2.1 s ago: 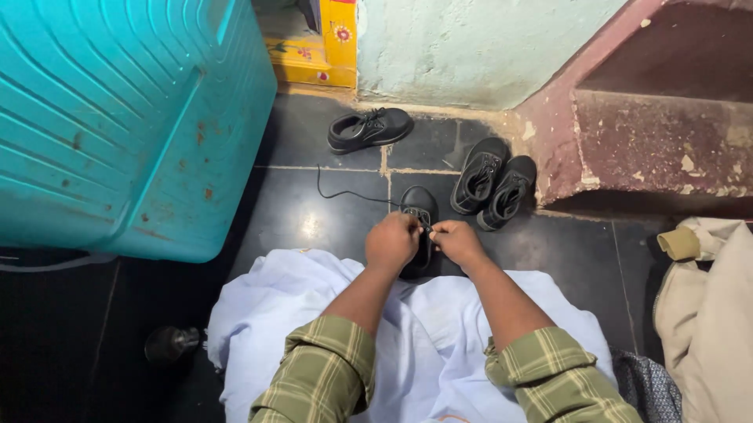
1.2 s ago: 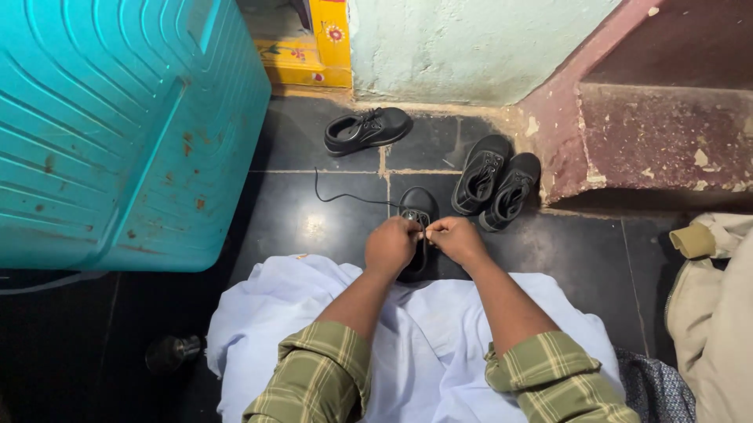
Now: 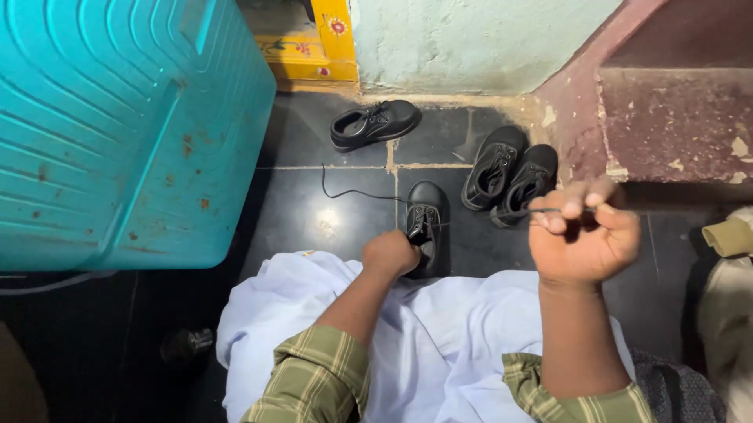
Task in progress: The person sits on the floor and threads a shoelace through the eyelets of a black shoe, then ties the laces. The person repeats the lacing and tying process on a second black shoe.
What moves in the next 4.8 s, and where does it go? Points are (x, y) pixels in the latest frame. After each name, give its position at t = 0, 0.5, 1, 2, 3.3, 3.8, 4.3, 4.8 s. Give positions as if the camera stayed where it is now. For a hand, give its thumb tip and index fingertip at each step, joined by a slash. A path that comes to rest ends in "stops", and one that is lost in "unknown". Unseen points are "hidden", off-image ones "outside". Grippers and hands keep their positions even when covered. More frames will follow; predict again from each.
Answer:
black shoelace: (425, 221) (428, 219) (428, 220) (426, 215) (442, 210) (428, 219) stops
left hand: (414, 250)/(402, 249) (410, 241)/(398, 239) (408, 223)/(408, 213) (368, 185)/(385, 176) (442, 213)/(438, 183) (404, 253)/(394, 244) (428, 267)/(431, 243) (431, 282)/(439, 231)
right hand: (610, 212)/(595, 211) (609, 185)/(601, 184) (593, 183)/(589, 182) (524, 198)/(532, 184) (448, 214)/(446, 211) (444, 218)/(445, 216) (440, 222)/(442, 219) (439, 220)/(441, 224)

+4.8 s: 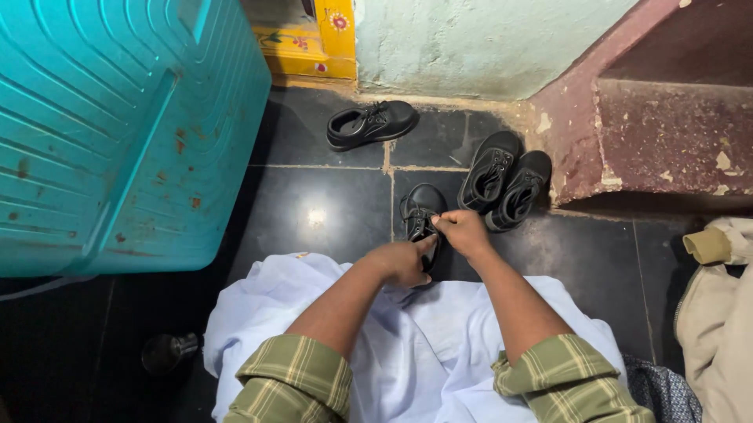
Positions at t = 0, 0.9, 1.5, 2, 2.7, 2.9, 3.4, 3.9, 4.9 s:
left hand: (425, 282)/(433, 231) (425, 231)/(425, 226) (426, 232)/(419, 229) (417, 225)/(408, 225) (416, 242)/(406, 223) (419, 241)/(407, 223) (414, 233)/(405, 241) (413, 230)/(412, 235) (357, 157)/(361, 169)
right hand: (434, 219)/(434, 224) (435, 222)/(438, 210) (432, 226)/(441, 211) (439, 217)/(434, 201) (484, 202)/(480, 201) (448, 213)/(446, 210) (427, 227)/(427, 227) (423, 232)/(424, 230) (427, 254)/(443, 224)

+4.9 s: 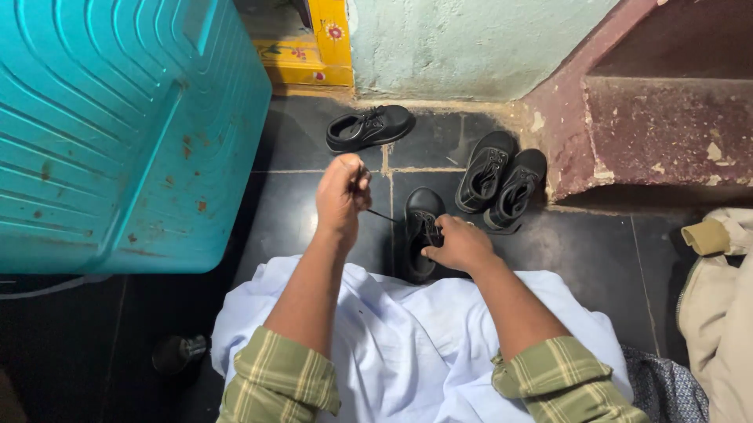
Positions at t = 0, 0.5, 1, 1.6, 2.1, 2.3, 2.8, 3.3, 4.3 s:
left hand: (352, 161)/(356, 171) (390, 198)/(379, 195) (363, 243)/(362, 244) (352, 235)/(352, 232) (363, 245)/(365, 235) (399, 235)/(390, 218) (401, 222)/(393, 219) (399, 222)/(392, 221) (401, 224)/(395, 225)
right hand: (425, 254)/(440, 224) (423, 246)/(436, 242) (465, 220)/(464, 219) (477, 216)/(475, 216) (462, 221)/(460, 214) (427, 231)/(422, 217) (425, 225)/(428, 225) (432, 224)/(428, 217) (428, 227)/(427, 225)

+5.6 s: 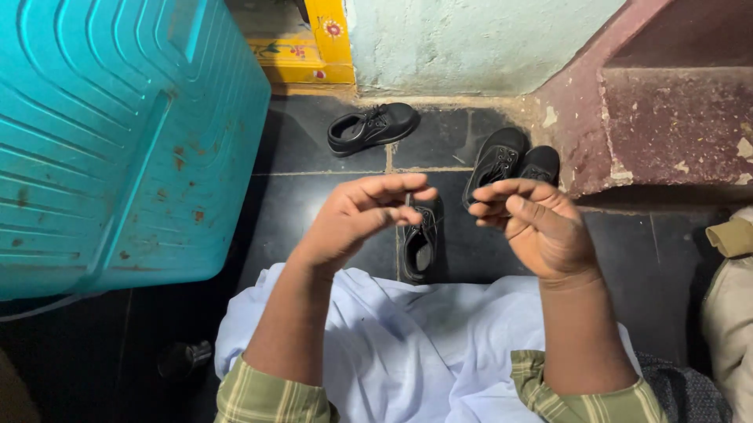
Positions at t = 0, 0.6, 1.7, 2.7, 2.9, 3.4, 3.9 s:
left hand: (399, 212)/(417, 183) (440, 201)/(450, 181) (422, 185)/(426, 177) (407, 227)/(405, 228) (408, 226)/(401, 223) (405, 230)/(397, 228) (411, 225)/(409, 234)
right hand: (516, 202)/(497, 183) (479, 209)/(477, 196) (506, 204)/(504, 195) (435, 231)/(438, 229) (435, 226)/(440, 227) (440, 228)/(444, 232) (444, 233)/(442, 232)

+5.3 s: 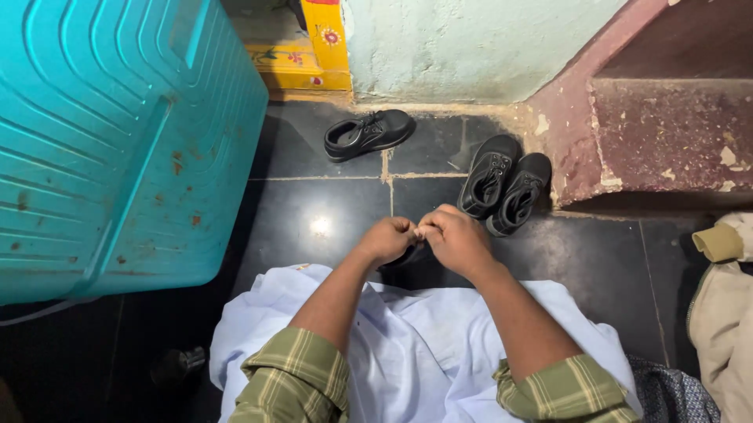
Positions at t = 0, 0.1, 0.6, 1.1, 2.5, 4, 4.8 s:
black shoe: (412, 247) (412, 247) (423, 247) (430, 253) (415, 248) (416, 240) (415, 236)
black shoelace: (416, 236) (420, 234) (424, 230) (432, 232) (418, 239) stops
left hand: (418, 232)/(414, 243) (419, 230)/(419, 241) (423, 223)/(417, 223) (420, 227)/(424, 216) (415, 235)/(407, 239) (403, 236)/(394, 238) (401, 229)/(393, 229)
right hand: (425, 228)/(423, 229) (420, 219)/(419, 222) (427, 211)/(424, 213) (432, 209)/(428, 214) (429, 234)/(428, 235) (428, 228)/(428, 227) (428, 227)/(430, 226)

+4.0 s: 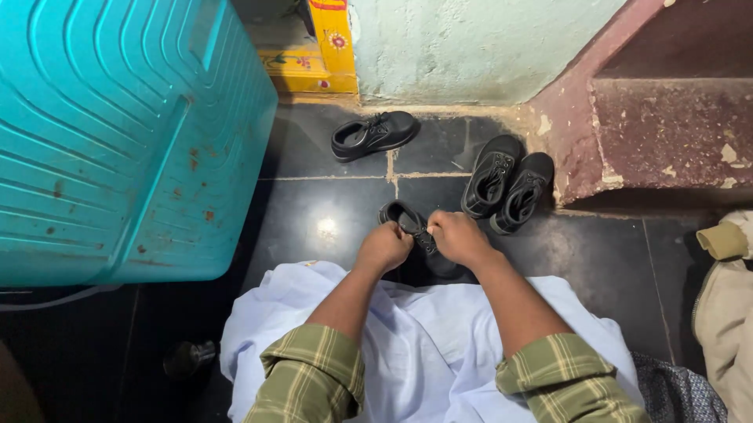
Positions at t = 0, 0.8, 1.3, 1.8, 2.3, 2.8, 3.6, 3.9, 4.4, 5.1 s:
left hand: (409, 236)/(400, 238) (407, 229)/(399, 229) (403, 230)/(405, 229) (406, 232)/(403, 232) (406, 228)/(398, 235) (395, 219)/(393, 211) (401, 228)/(405, 223) (405, 239)/(406, 233) stops
right hand: (433, 227)/(433, 227) (433, 227)/(435, 227) (433, 228)/(434, 230) (437, 232)/(438, 228) (439, 226)/(442, 228) (454, 224)/(454, 214) (443, 232)/(440, 225) (441, 243)/(439, 235) stops

